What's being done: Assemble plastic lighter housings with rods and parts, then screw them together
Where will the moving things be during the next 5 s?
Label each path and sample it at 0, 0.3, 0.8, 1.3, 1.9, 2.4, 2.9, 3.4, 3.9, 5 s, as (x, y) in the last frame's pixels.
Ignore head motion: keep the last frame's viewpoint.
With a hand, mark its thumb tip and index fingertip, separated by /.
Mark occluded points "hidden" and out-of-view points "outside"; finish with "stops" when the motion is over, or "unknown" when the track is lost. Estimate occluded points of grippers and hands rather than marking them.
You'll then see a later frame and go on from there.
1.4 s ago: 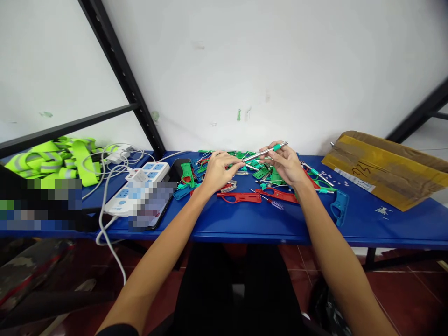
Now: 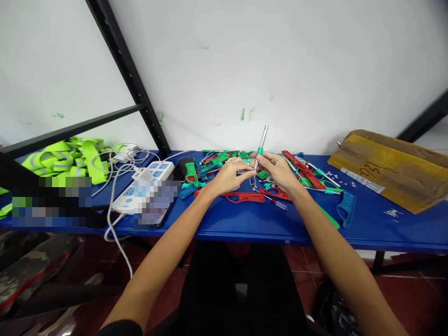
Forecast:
metal lighter rod with green collar and wires: (260, 150) (251, 153) (242, 164) (238, 156) (239, 157) (239, 159) (225, 174) (220, 190) (218, 204) (218, 205)
left hand: (257, 172)/(255, 175) (244, 157)/(248, 145) (247, 169)/(251, 165) (237, 158)/(238, 156) (241, 159)/(240, 156) (244, 160)/(243, 157) (229, 174)/(227, 177) (228, 192)/(236, 183) (225, 205)/(231, 202) (227, 207)/(234, 205)
right hand: (256, 156)/(252, 160) (253, 157)/(256, 169) (252, 157)/(247, 176) (259, 156)/(255, 158) (257, 158)/(255, 158) (255, 159)/(253, 167) (241, 171)/(242, 184) (229, 187)/(237, 196) (236, 210)/(236, 203) (243, 214)/(248, 219)

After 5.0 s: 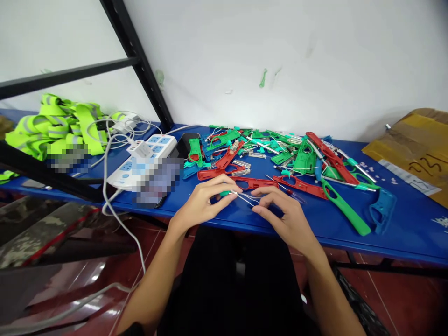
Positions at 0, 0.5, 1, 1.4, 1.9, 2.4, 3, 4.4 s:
right hand: (254, 208)/(259, 213) (266, 198)/(261, 197) (264, 200)/(251, 194) (245, 209)/(240, 198) (249, 205)/(251, 211) (266, 202)/(249, 190) (261, 202)/(245, 194) (244, 206)/(245, 192)

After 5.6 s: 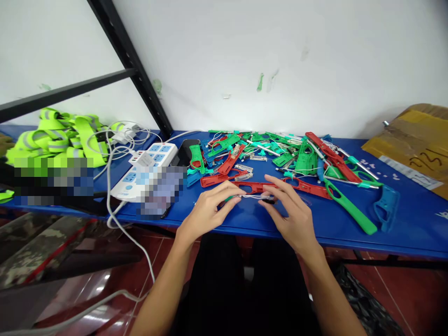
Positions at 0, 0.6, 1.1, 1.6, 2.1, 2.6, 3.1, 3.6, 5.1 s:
metal lighter rod with green collar and wires: (227, 199) (226, 200) (222, 201) (220, 200) (223, 203) (222, 204) (222, 196) (219, 178) (225, 183)
left hand: (238, 200)/(247, 197) (241, 201)/(249, 197) (247, 209)/(248, 201) (244, 205)/(243, 203) (242, 203)/(241, 204) (244, 207)/(243, 209) (242, 203)/(243, 200) (240, 182)/(244, 178) (237, 187)/(243, 184)
right hand: (263, 201)/(258, 187) (257, 205)/(248, 194) (255, 207)/(253, 198) (260, 205)/(250, 203) (255, 207)/(248, 203) (261, 209)/(251, 208) (263, 195)/(257, 181) (261, 178)/(253, 181) (243, 187)/(241, 184)

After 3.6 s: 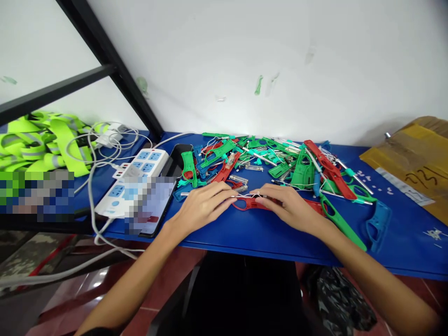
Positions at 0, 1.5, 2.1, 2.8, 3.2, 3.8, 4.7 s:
left hand: (233, 201)/(238, 196) (231, 205)/(236, 201) (224, 205)/(234, 196) (228, 203)/(232, 200) (230, 205)/(233, 201) (223, 208)/(227, 203) (223, 206)/(227, 202)
right hand: (256, 198)/(247, 198) (236, 205)/(235, 199) (238, 203)/(237, 201) (256, 197)/(249, 195) (258, 199)/(251, 201) (256, 200)/(252, 203) (251, 202)/(250, 204)

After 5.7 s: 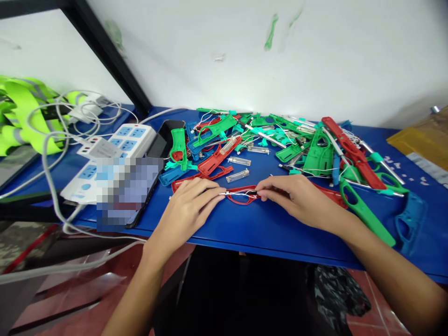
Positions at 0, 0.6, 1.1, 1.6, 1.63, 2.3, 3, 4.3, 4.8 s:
metal lighter rod with green collar and wires: (204, 194) (196, 199) (194, 201) (194, 205) (195, 205) (194, 208) (194, 205) (193, 203) (191, 202)
red lighter housing half: (259, 194) (261, 191) (262, 196) (265, 191) (266, 192) (267, 196) (268, 194) (257, 198) (255, 204)
left hand: (221, 197)/(227, 193) (256, 198)/(257, 189) (251, 193)/(251, 193) (252, 192)/(251, 193) (252, 192)/(251, 193) (250, 195)/(250, 200) (250, 197)/(250, 197) (213, 203)/(221, 196) (216, 202)/(219, 194)
right hand: (259, 191)/(254, 195) (258, 186)/(253, 192) (256, 187)/(255, 196) (255, 195)/(254, 192) (255, 194)/(253, 192) (253, 198)/(251, 198) (253, 198)/(253, 201) (253, 198)/(251, 199) (250, 204)/(251, 204)

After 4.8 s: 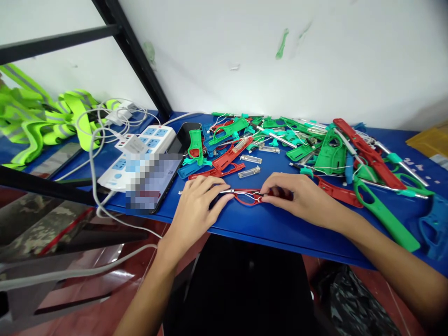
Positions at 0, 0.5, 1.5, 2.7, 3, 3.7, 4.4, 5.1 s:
left hand: (229, 193)/(231, 187) (226, 190)/(232, 188) (226, 192)/(232, 189) (228, 194)/(234, 192) (229, 194)/(235, 193) (243, 202)/(250, 195) (246, 198)/(251, 203) (249, 195)/(251, 188)
right hand: (261, 196)/(262, 196) (258, 197)/(256, 198) (260, 203)/(254, 205) (269, 207)/(255, 205) (268, 203)/(259, 205) (269, 204)/(260, 206) (265, 201)/(259, 203) (264, 205)/(259, 206)

